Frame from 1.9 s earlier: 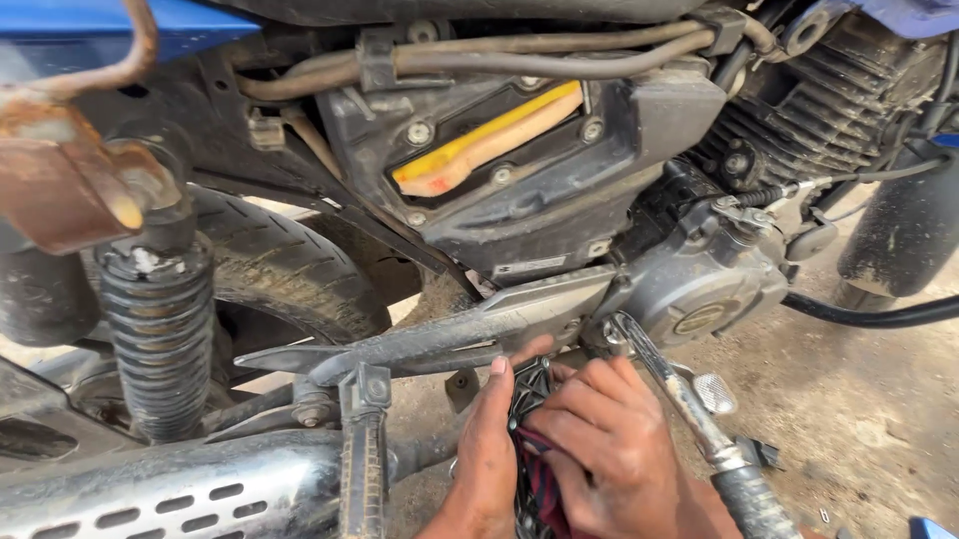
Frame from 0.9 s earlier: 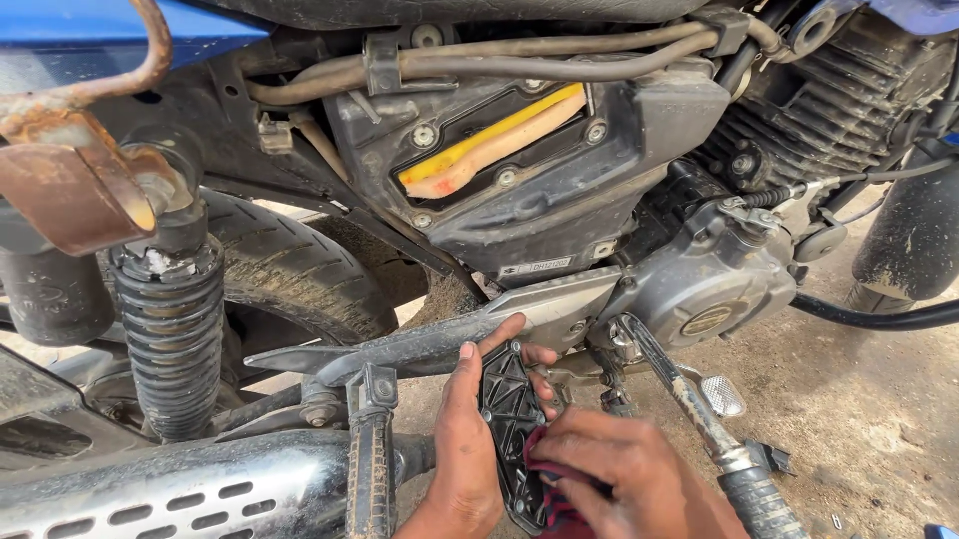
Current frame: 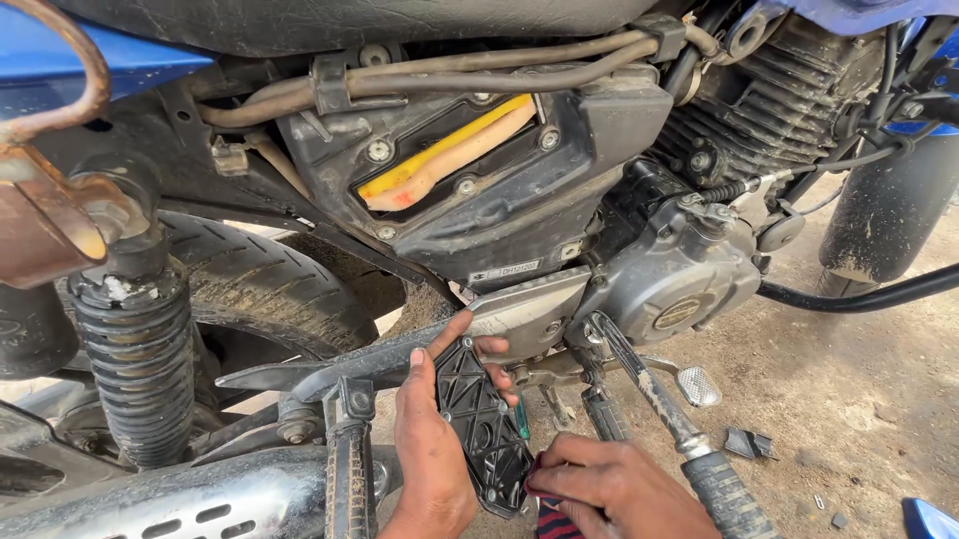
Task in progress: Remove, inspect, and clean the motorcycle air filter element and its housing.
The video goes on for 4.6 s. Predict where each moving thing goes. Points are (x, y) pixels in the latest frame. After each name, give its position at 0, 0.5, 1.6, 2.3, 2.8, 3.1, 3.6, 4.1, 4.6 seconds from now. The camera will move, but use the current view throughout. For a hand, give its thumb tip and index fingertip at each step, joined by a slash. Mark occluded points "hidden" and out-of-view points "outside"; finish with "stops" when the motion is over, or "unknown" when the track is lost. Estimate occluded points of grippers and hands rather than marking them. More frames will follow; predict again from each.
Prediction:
black plastic air filter cover: (482, 425) (486, 421) (470, 412) (509, 443) (497, 443) (504, 447) stops
maroon and navy cloth rag: (554, 517) (545, 510) (499, 474) (550, 461) (557, 480) (563, 471) (558, 479) (565, 484) (572, 490)
left hand: (416, 351)/(470, 317) (413, 348)/(477, 314) (412, 361)/(480, 344) (463, 378)/(481, 384) (438, 366)/(504, 354) (436, 369)/(511, 353) (440, 375)/(516, 356) (429, 362)/(496, 378) (449, 362)/(495, 387)
right hand: (567, 509)/(534, 487) (570, 503)/(542, 483) (504, 486)/(500, 467) (540, 413)/(529, 385) (569, 464)/(550, 460) (569, 455)/(568, 437) (558, 483)/(546, 460) (563, 530)/(565, 534) (552, 498)/(557, 461)

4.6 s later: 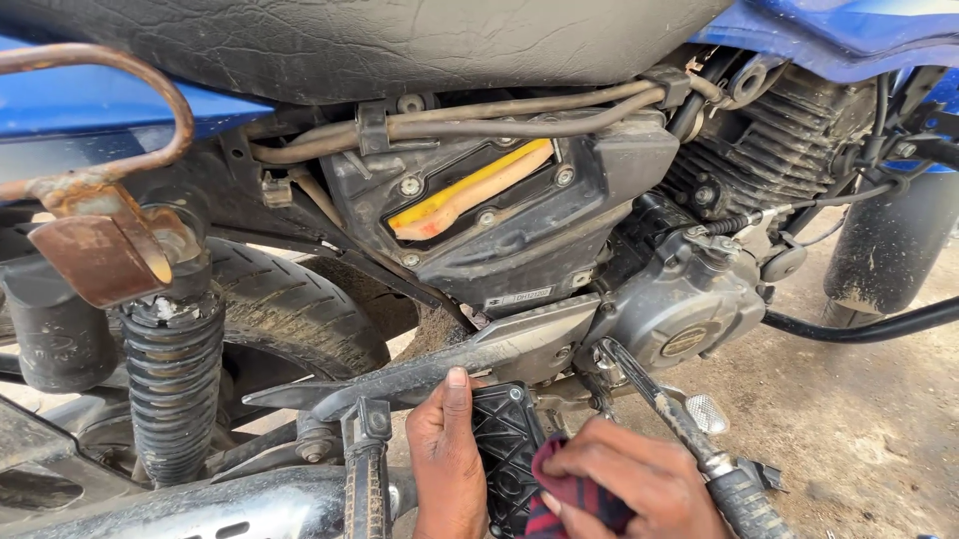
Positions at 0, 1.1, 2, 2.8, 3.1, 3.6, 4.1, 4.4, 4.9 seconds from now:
black plastic air filter cover: (506, 457) (509, 444) (506, 438) (432, 455) (490, 528) (577, 534) outside outside outside
maroon and navy cloth rag: (572, 494) (553, 512) (546, 466) (519, 498) (632, 537) (642, 501) outside outside outside
left hand: (455, 373)/(499, 398) (420, 387)/(466, 375) (446, 401)/(517, 368) (408, 373)/(485, 339) (426, 371)/(511, 361) (555, 427)/(551, 432) (528, 517)/(525, 511) outside (509, 536)/(499, 512)
right hand: (553, 502)/(559, 466) (531, 528)/(540, 505) (553, 422)/(537, 395) (538, 472)/(510, 457) outside/(611, 537) (616, 457)/(592, 401) outside (578, 538)/(577, 532) (546, 509)/(530, 497)

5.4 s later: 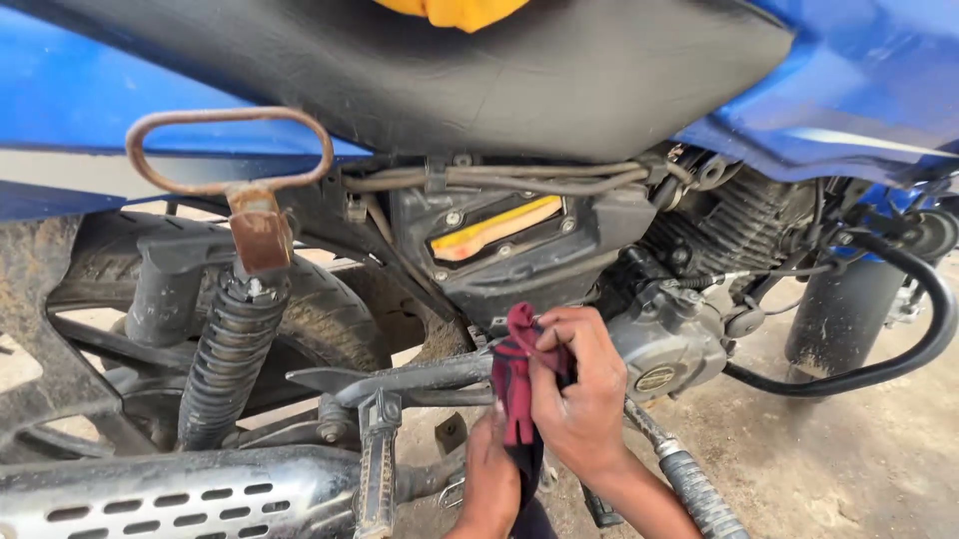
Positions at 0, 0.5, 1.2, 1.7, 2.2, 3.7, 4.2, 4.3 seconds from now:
maroon and navy cloth rag: (521, 382) (565, 359) (524, 344) (500, 366) (467, 366) (584, 311) (554, 313) (542, 315)
left hand: (507, 413)/(519, 409) (546, 434)/(530, 369) (519, 408)/(512, 360) (492, 409)/(494, 367) (445, 376)/(457, 345) (512, 370)/(520, 326) (512, 369)/(513, 325) (503, 370)/(508, 331)
right hand: (543, 350)/(550, 341) (615, 255)/(630, 244) (548, 288)/(550, 283) (543, 307)/(539, 298) (487, 280)/(488, 266) (656, 246)/(687, 252) (562, 274)/(602, 215) (545, 300)/(563, 234)

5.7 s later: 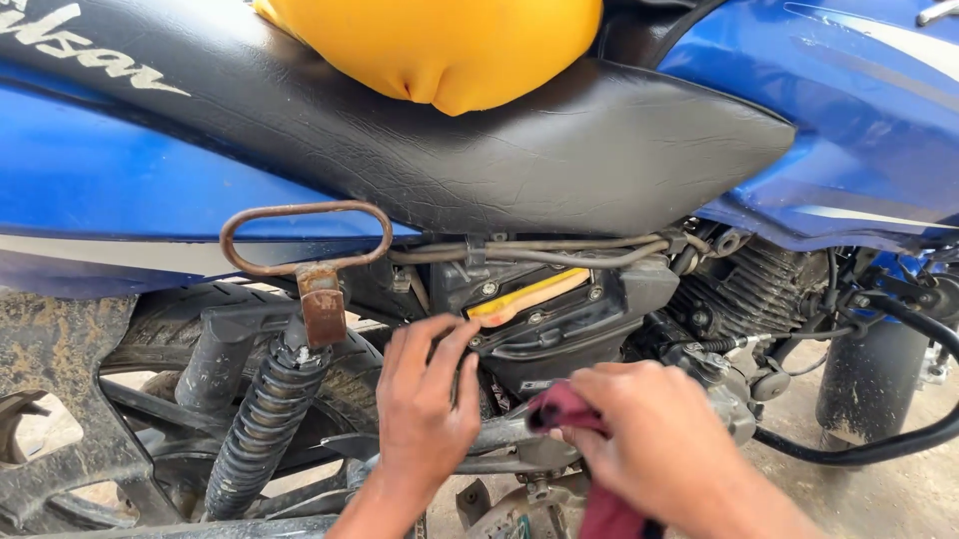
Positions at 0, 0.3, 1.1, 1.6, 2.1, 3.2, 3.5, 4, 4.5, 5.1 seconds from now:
maroon and navy cloth rag: (592, 464) (621, 457) (596, 458) (597, 463) (610, 471) (616, 476) (623, 477) (620, 482) (612, 492) (610, 491)
yellow foam air filter: (527, 296) (527, 296) (527, 296) (527, 296) (560, 305) (556, 305) (560, 307) (563, 317) (548, 322) (546, 320)
left hand: (462, 359)/(468, 325) (508, 344)/(500, 312) (507, 328)/(502, 310) (504, 326)/(498, 312) (514, 335)/(503, 317) (508, 326)/(499, 314) (513, 335)/(506, 324) (519, 373)/(486, 348) (480, 327)/(502, 351) (495, 331)/(502, 346)
right hand: (561, 436)/(577, 415) (572, 422)/(597, 416) (552, 454)/(575, 426) (550, 458)/(572, 429) (556, 459)/(575, 428) (556, 462)/(571, 429) (558, 461)/(570, 427) (559, 458)/(577, 431) (557, 458)/(585, 438) (557, 456)/(582, 437)

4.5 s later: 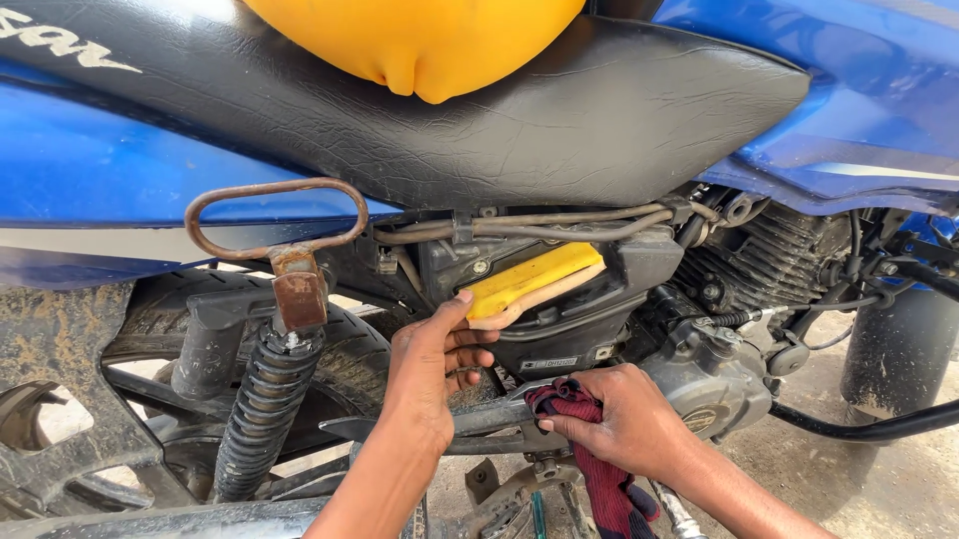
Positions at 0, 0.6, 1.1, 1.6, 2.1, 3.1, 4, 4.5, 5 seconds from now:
maroon and navy cloth rag: (596, 461) (593, 460) (599, 445) (617, 457) (616, 496) (595, 478) stops
yellow foam air filter: (530, 286) (530, 284) (538, 300) (548, 334) (567, 366) (541, 406) (503, 382) (512, 398) (538, 429)
torn black rubber strip: hidden hidden (535, 262) (564, 312) (593, 374) (585, 438) hidden hidden hidden
left hand: (462, 294)/(488, 319) (479, 297)/(488, 313) (484, 330)/(497, 344) (492, 382)/(511, 408) (520, 457)/(535, 464) (477, 399)/(485, 390) (455, 372)/(462, 368) (461, 377)/(471, 375) (492, 402)/(492, 404)
right hand: (547, 426)/(577, 406) (547, 424)/(574, 405) (551, 405)/(565, 391) (601, 383)/(607, 366) (595, 422)/(592, 394) (593, 390)/(592, 356) (576, 472)/(583, 462) (586, 454)/(586, 450) (594, 386)/(597, 348)

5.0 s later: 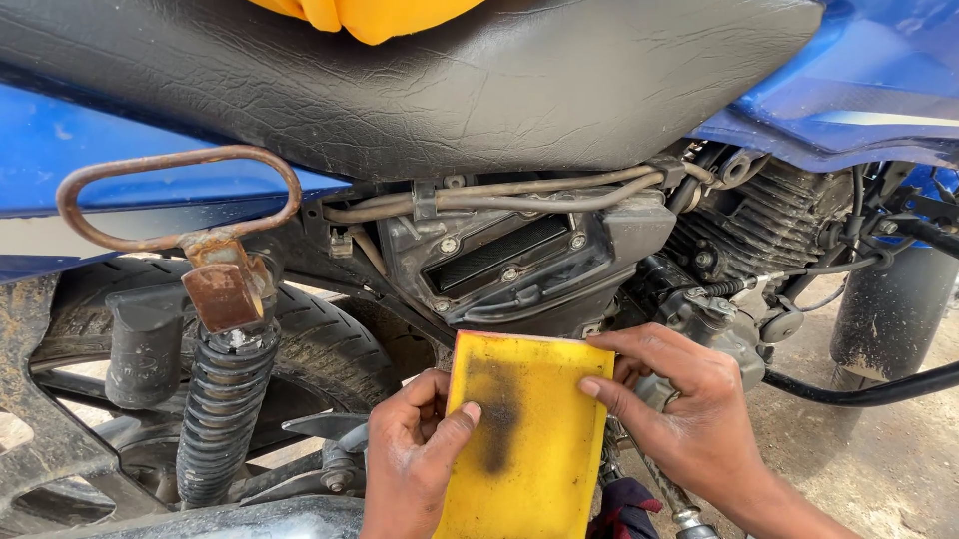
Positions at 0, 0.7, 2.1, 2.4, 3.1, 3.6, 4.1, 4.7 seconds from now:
yellow foam air filter: (524, 439) (536, 444) (532, 426) (534, 426) (555, 440) (557, 436) (514, 418) (495, 416)
left hand: (472, 408)/(472, 409) (478, 411)/(482, 411) (490, 397)/(486, 383) (496, 398)/(489, 385) (513, 415)/(514, 402) (512, 406)/(512, 392) (472, 383)/(471, 376) (449, 375)/(447, 366)
right hand: (587, 388)/(589, 344) (621, 355)/(623, 333) (553, 485)/(519, 425) (553, 482)/(520, 415) (556, 445)/(549, 413) (564, 435)/(569, 424) (560, 484)/(550, 477) (621, 379)/(595, 374)

